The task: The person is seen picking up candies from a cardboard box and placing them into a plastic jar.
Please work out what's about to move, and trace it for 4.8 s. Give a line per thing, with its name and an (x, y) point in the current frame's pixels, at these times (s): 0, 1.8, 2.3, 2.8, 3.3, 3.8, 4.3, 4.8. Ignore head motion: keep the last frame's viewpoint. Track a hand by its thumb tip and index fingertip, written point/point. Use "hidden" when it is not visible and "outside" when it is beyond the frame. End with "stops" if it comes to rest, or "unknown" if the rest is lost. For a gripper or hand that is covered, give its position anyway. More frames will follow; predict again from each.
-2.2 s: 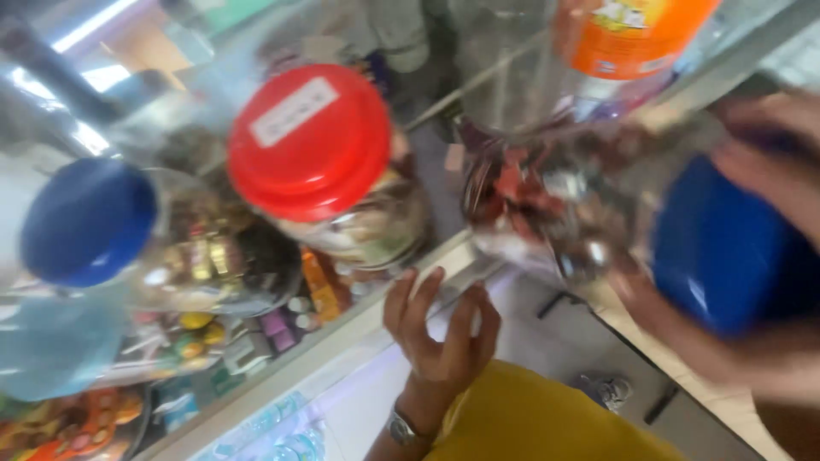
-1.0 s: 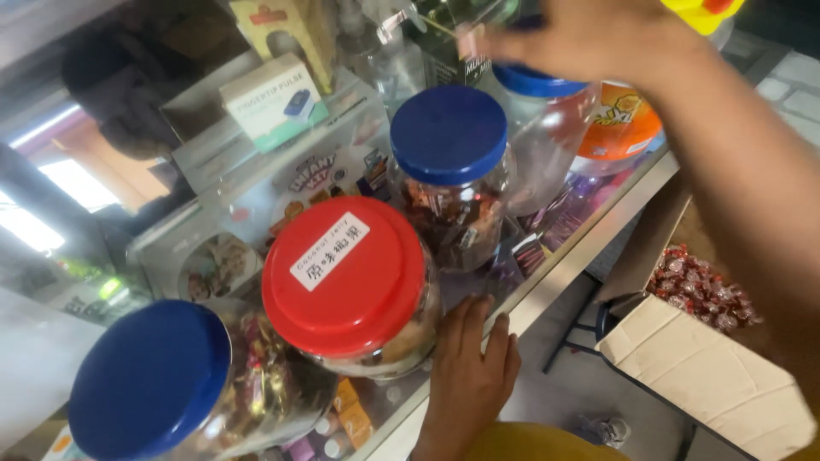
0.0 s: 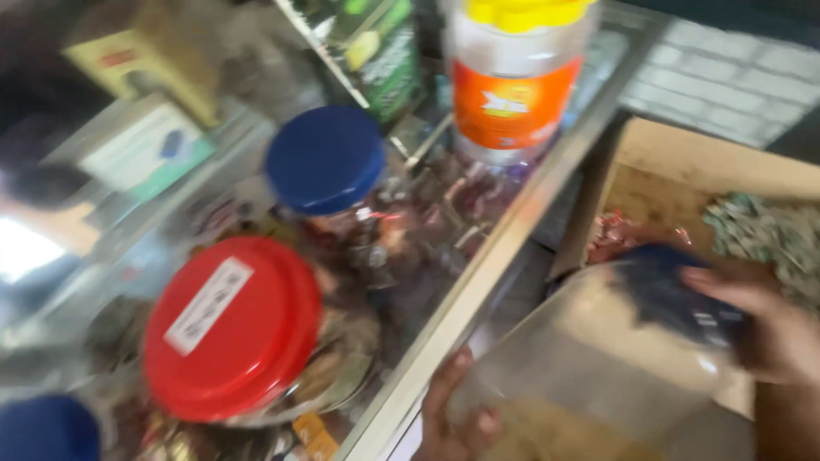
clear plastic jar: (596, 371) hidden (626, 404) outside (749, 327) (790, 315) (773, 312) (773, 312)
blue jar lid: (685, 295) (459, 224) (479, 242) stops
right hand: (691, 275)/(635, 250) (442, 254)/(437, 209) outside/(717, 241) outside (802, 358)/(798, 331) (787, 326)/(794, 300) (611, 302)/(610, 259) (592, 307)/(607, 275)

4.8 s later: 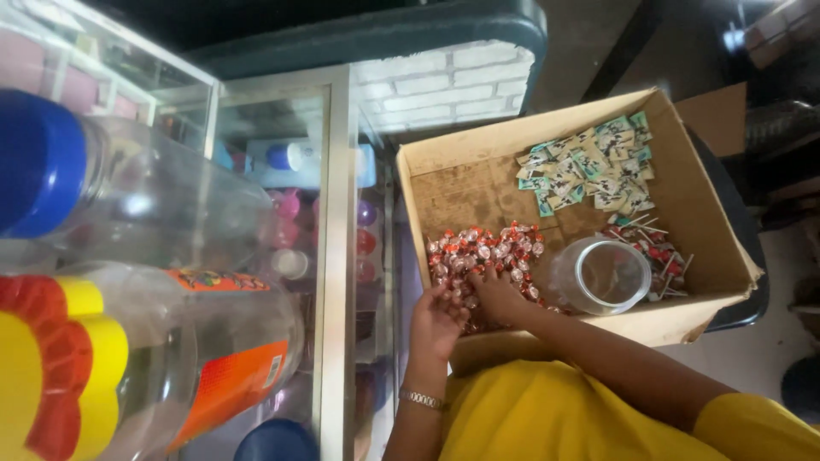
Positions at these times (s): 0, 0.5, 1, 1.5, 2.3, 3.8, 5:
handful of orange-wrapped lollipops: hidden (475, 289) (528, 288) (689, 244) (673, 240) (634, 252) (636, 250)
left hand: (440, 288)/(440, 291) (446, 290)/(444, 291) (500, 280)/(499, 274) (592, 268)/(590, 272) (592, 274)/(592, 277) (596, 278)/(584, 262) (515, 265)/(504, 264)
right hand: (475, 314)/(473, 274) (472, 305)/(469, 279) (520, 302)/(511, 278) (662, 263)/(661, 232) (644, 255)/(642, 231) (637, 275)/(630, 257) (640, 285)/(633, 265)

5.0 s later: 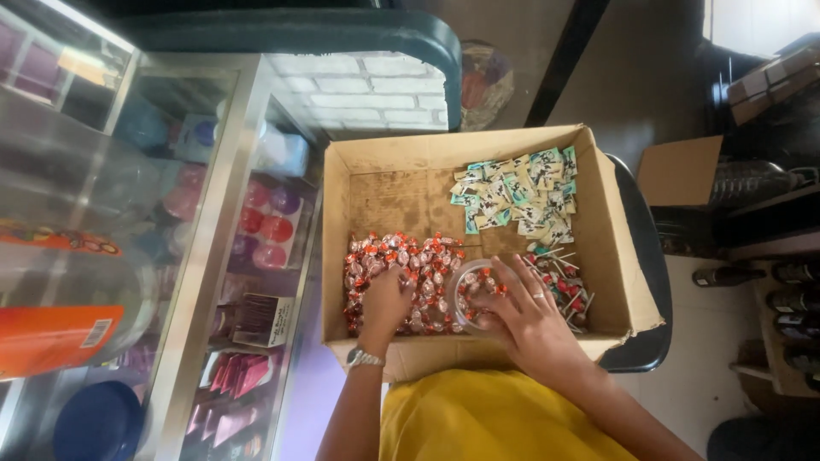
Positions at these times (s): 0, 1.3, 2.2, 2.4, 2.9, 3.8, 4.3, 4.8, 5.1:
handful of orange-wrapped lollipops: (491, 287) (473, 284) hidden hidden hidden hidden hidden hidden hidden
handful of orange-wrapped lollipops: hidden hidden (393, 268) (439, 276) (474, 291) (467, 293) (461, 285) (439, 267) (474, 280)
left hand: (413, 283)/(405, 280) (395, 285)/(398, 256) (404, 284)/(386, 260) (451, 294)/(437, 262) (487, 312)/(474, 271) (486, 310)/(477, 275) (481, 301)/(476, 279) (460, 269)/(465, 266) (496, 289)/(489, 270)
right hand: (487, 322)/(483, 301) (461, 326)/(457, 314) (580, 262)/(581, 272) (553, 275)/(551, 284) (500, 293)/(495, 287) (491, 306)/(495, 288) (487, 318)/(482, 285) (498, 307)/(501, 276) (511, 299)/(511, 275)

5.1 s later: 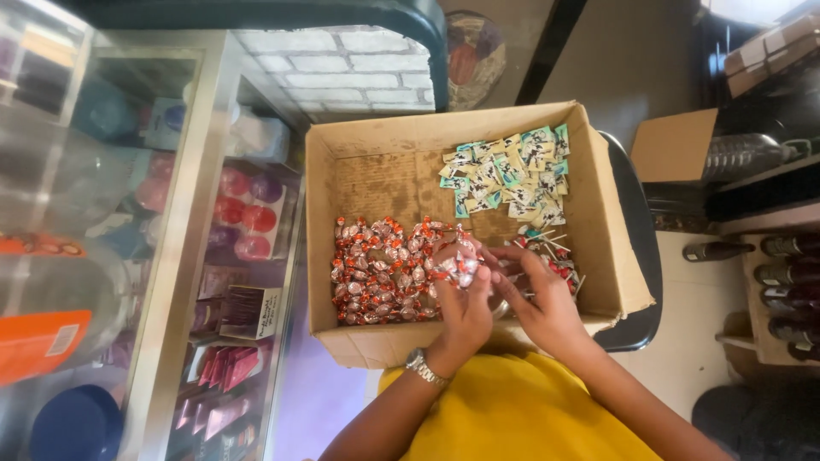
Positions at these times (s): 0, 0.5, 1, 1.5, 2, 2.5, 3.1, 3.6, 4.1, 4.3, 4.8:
handful of orange-wrapped lollipops: (459, 261) (456, 275) (455, 277) (471, 283) (472, 282) (439, 274) (433, 281) (462, 282) (448, 286) (456, 288) hidden
left hand: (481, 269)/(474, 250) (466, 290)/(472, 272) (455, 297)/(461, 276) (473, 313)/(457, 271) (481, 304)/(469, 283) (457, 283)/(455, 288) (433, 283)/(440, 259) (459, 282)/(453, 227) (427, 258)/(434, 221) (441, 260)/(454, 220) (398, 244)/(414, 209)
right hand: (497, 280)/(496, 255) (486, 270)/(470, 250) (492, 276)/(488, 262) (482, 305)/(486, 266) (490, 281)/(488, 271) (491, 280)/(490, 270) (485, 287)/(488, 266) (474, 294)/(472, 286) (462, 317)/(462, 283) (471, 326)/(468, 287) (472, 309)/(472, 285)

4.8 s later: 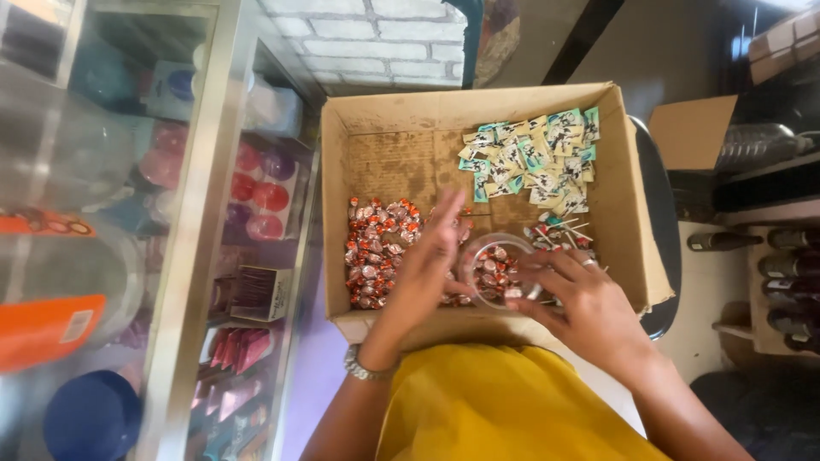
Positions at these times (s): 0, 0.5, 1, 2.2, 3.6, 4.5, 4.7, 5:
handful of orange-wrapped lollipops: hidden hidden (444, 227) (413, 244) (577, 255) (564, 254) stops
left hand: (446, 234)/(459, 197) (337, 254)/(352, 250) (337, 251)/(348, 248) (352, 247)/(361, 242) (526, 262)/(521, 254) (532, 284)/(531, 258) (524, 281)/(527, 268) (521, 281)/(522, 275)
right hand: (515, 304)/(516, 279) (410, 258)/(409, 210) (417, 256)/(424, 215) (401, 265)/(409, 233) (585, 281)/(581, 260) (556, 285)/(554, 260) (548, 288)/(544, 265) (558, 291)/(556, 271)

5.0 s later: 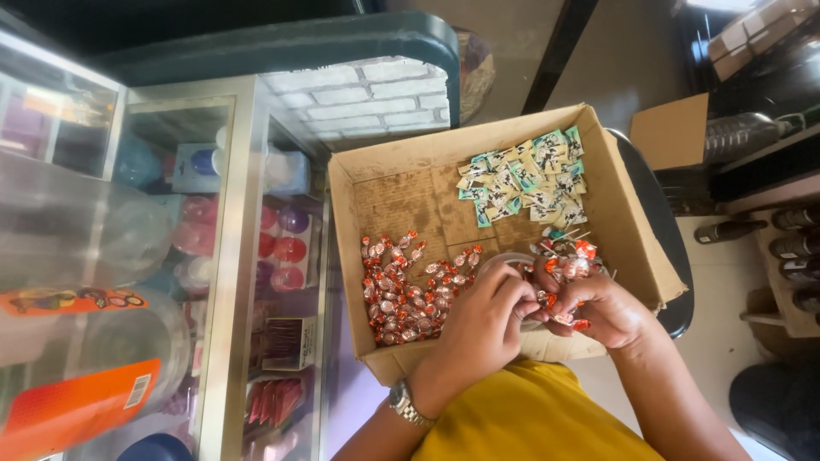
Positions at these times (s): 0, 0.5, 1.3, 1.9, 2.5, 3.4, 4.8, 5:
handful of orange-wrapped lollipops: (565, 274) (563, 268) (566, 265) (584, 263) (568, 291) (558, 304) (625, 269) (613, 268)
left hand: (525, 303)/(525, 298) (506, 305)/(509, 299) (553, 296)/(540, 272) (514, 292)/(505, 268) (539, 294)/(532, 285) (579, 310)/(569, 296) (528, 295)/(515, 274) (503, 287)/(491, 274)
right hand: (563, 306)/(557, 287) (553, 283)/(541, 269) (550, 283)/(545, 282) (571, 288)/(560, 280) (561, 311)/(536, 290) (551, 320)/(534, 308) (617, 240)/(593, 225) (609, 233)/(590, 221)

